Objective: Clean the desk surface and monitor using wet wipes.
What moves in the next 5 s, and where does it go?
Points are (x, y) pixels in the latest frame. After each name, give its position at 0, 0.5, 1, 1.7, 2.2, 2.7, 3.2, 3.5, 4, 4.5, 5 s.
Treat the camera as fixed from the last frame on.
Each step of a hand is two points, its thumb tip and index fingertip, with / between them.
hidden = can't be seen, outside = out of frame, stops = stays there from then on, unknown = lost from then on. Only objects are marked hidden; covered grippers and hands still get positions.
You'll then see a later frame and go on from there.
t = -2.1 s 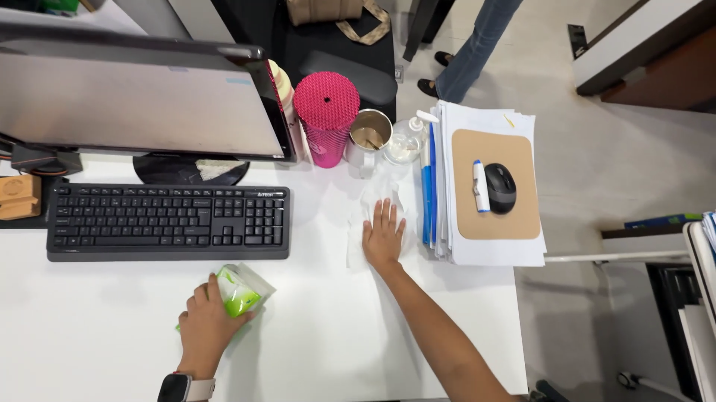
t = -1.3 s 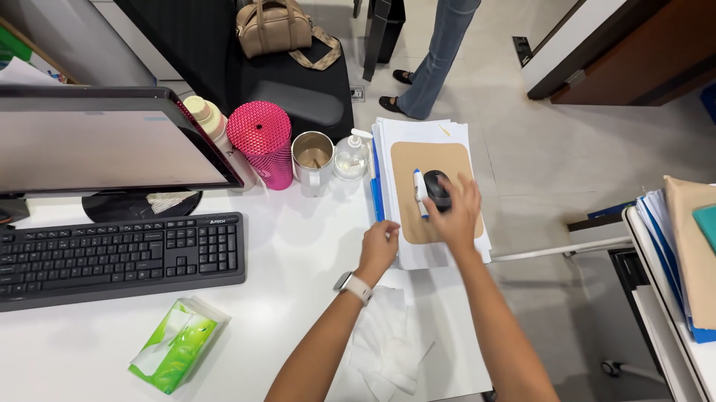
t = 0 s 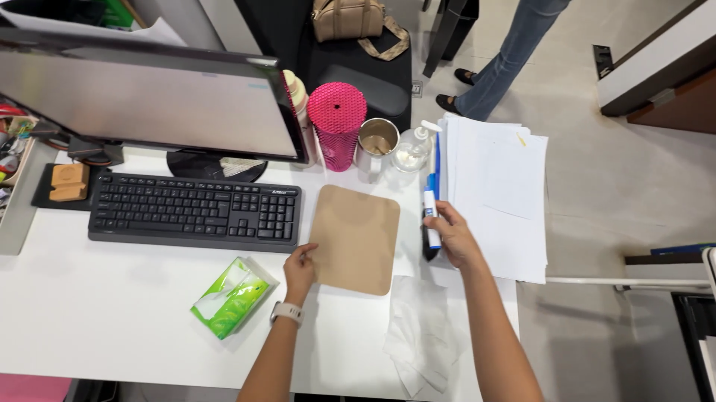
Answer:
white wipe: (421, 333) (421, 333) (421, 333) (343, 226) (333, 203) (328, 202) (328, 208) (331, 238) (324, 196) (342, 198) (345, 200)
black wireless mouse: (431, 238) (413, 231) (416, 242) stops
white and blue marker: (431, 219) (396, 224) (401, 230) stops
left hand: (308, 256)/(315, 246) (308, 253)/(314, 244) (315, 268)/(319, 259) (320, 294)/(333, 277) (322, 293)/(332, 274) (326, 297)/(334, 277) (325, 293)/(330, 274) (328, 293)/(326, 280) (328, 294)/(333, 275) stops
right hand: (426, 221)/(427, 207) (386, 238)/(402, 220) (402, 288)/(414, 263) (325, 234)/(332, 211) (313, 212)/(316, 188) (315, 218)/(318, 191) (315, 216)/(325, 191) (325, 253)/(339, 229) (321, 217)/(324, 202) (338, 208)/(351, 185) (343, 206)/(354, 184)

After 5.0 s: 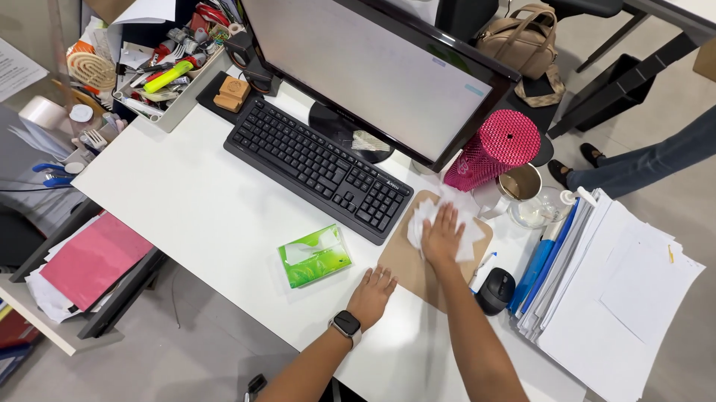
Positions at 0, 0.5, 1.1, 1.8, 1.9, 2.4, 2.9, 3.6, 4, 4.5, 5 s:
green tissue pack: (314, 256) (314, 256) (314, 256) (320, 257) (321, 259) (212, 286) (125, 239) (51, 236) (22, 248) outside (106, 252)
white wipe: (446, 222) (438, 298) (424, 351) (424, 351) (424, 351) (420, 326) (222, 203) (297, 272) (62, 210) (34, 135) (149, 245)
black wireless mouse: (496, 290) (496, 290) (503, 284) (443, 234) (445, 238) (430, 234) stops
left hand: (382, 294)/(394, 277) (376, 291)/(391, 279) (368, 264)/(365, 237) (318, 290)/(307, 237) (318, 294)/(307, 235) (225, 314)/(185, 277) (142, 264)/(104, 229) (72, 255)/(32, 235) (50, 268)/(8, 254) (25, 314)/outside (131, 282)/(107, 237)
right hand: (427, 220)/(446, 205) (414, 307)/(424, 289) (472, 284)/(497, 263) (425, 241)/(440, 217) (422, 244)/(440, 225) (406, 327)/(432, 311) (249, 219)/(267, 197) (326, 288)/(343, 269) (128, 246)/(116, 225) (105, 160)/(107, 134) (213, 272)/(206, 254)

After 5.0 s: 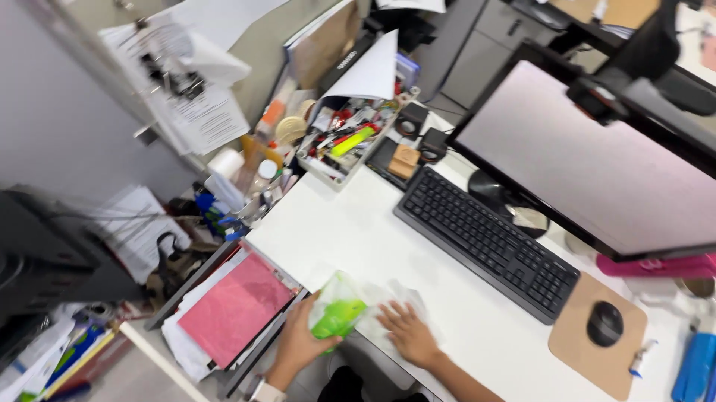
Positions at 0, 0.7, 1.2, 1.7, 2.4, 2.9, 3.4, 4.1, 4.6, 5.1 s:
green tissue pack: (338, 310) (491, 333) (508, 334) (508, 334) (508, 334) (508, 334) (528, 391) outside stops
white wipe: (396, 313) (672, 361) outside outside outside outside (620, 333) (588, 365) (622, 379) (647, 378)
left hand: (339, 339)/(317, 289) (458, 355)/(476, 300) (685, 331)/outside (696, 309)/outside (699, 313)/outside (543, 329)/(557, 302) (530, 377)/(500, 336) (431, 257)/(434, 257) (457, 255)/(452, 255) (463, 251)/(462, 248)
right hand: (388, 333)/(378, 312) (645, 360)/(631, 336) outside outside outside (701, 393)/(684, 369) (615, 345)/(597, 321) (601, 393)/(597, 368) (624, 401)/(618, 376) (643, 397)/(635, 371)

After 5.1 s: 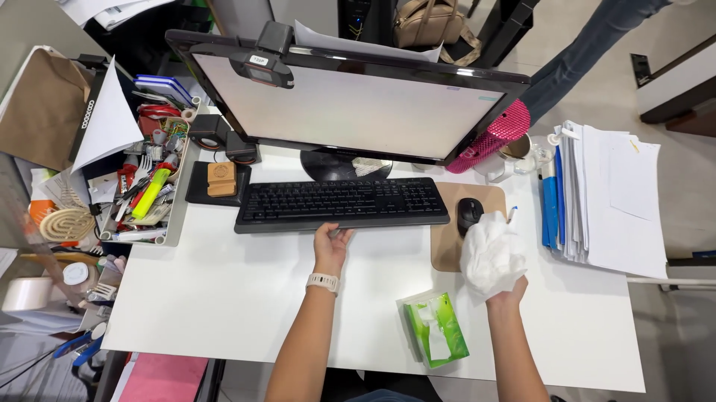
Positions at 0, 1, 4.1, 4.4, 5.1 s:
white wipe: (492, 255) (304, 244) (296, 269) (362, 213) (367, 216)
black keyboard: (341, 204) hidden hidden hidden (183, 322)
right hand: (516, 256)/(505, 238) (298, 270)/(293, 248) (291, 295)/(283, 269) (341, 231)/(350, 208) (339, 227)/(348, 206)

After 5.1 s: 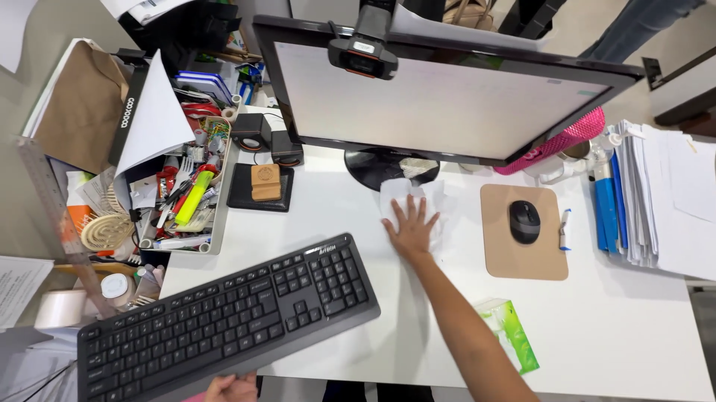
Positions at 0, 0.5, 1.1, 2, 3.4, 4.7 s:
green tissue pack: (509, 336) (509, 336) (509, 336) (509, 336) (156, 374) outside
white wipe: (411, 212) (383, 271) (405, 286) (400, 284) (375, 259) (202, 267)
black keyboard: (229, 322) (302, 248) (382, 210) (383, 201) (400, 199) (400, 199)
left hand: (227, 397)/(225, 366) (302, 282)/(300, 271) (374, 239)/(371, 238) (376, 230)/(376, 229) (155, 381)/(158, 372) outside
right hand: (382, 223)/(390, 202) (363, 281)/(353, 268) (380, 302)/(385, 275) (376, 299)/(376, 279) (361, 272)/(366, 250) (199, 286)/(183, 267)

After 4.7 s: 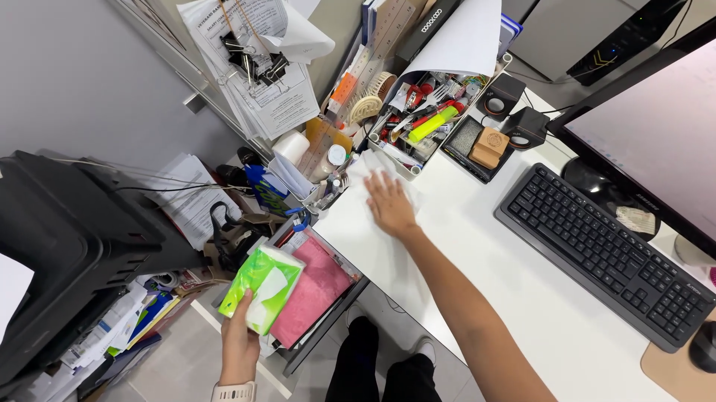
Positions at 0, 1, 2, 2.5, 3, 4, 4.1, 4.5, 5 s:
green tissue pack: (263, 288) (259, 317) (322, 288) (303, 288) (329, 246) (405, 245) (404, 246) (424, 255) (498, 296)
white wipe: (380, 186) (362, 191) (416, 269) (392, 202) (437, 181) outside (581, 391) (519, 317) outside
left hand: (249, 293)/(247, 287) (242, 328)/(241, 321) (307, 291)/(302, 284) (290, 291)/(281, 285) (315, 248)/(309, 240) (386, 238)/(380, 234) (385, 239)/(379, 235) (404, 246)/(396, 241) (473, 284)/(457, 274)
right hand: (369, 199)/(367, 177) (354, 208)/(358, 184) (415, 293)/(405, 269) (376, 218)/(381, 194) (418, 198)/(423, 176) outside (555, 383)/(583, 381) (502, 333)/(517, 313) outside

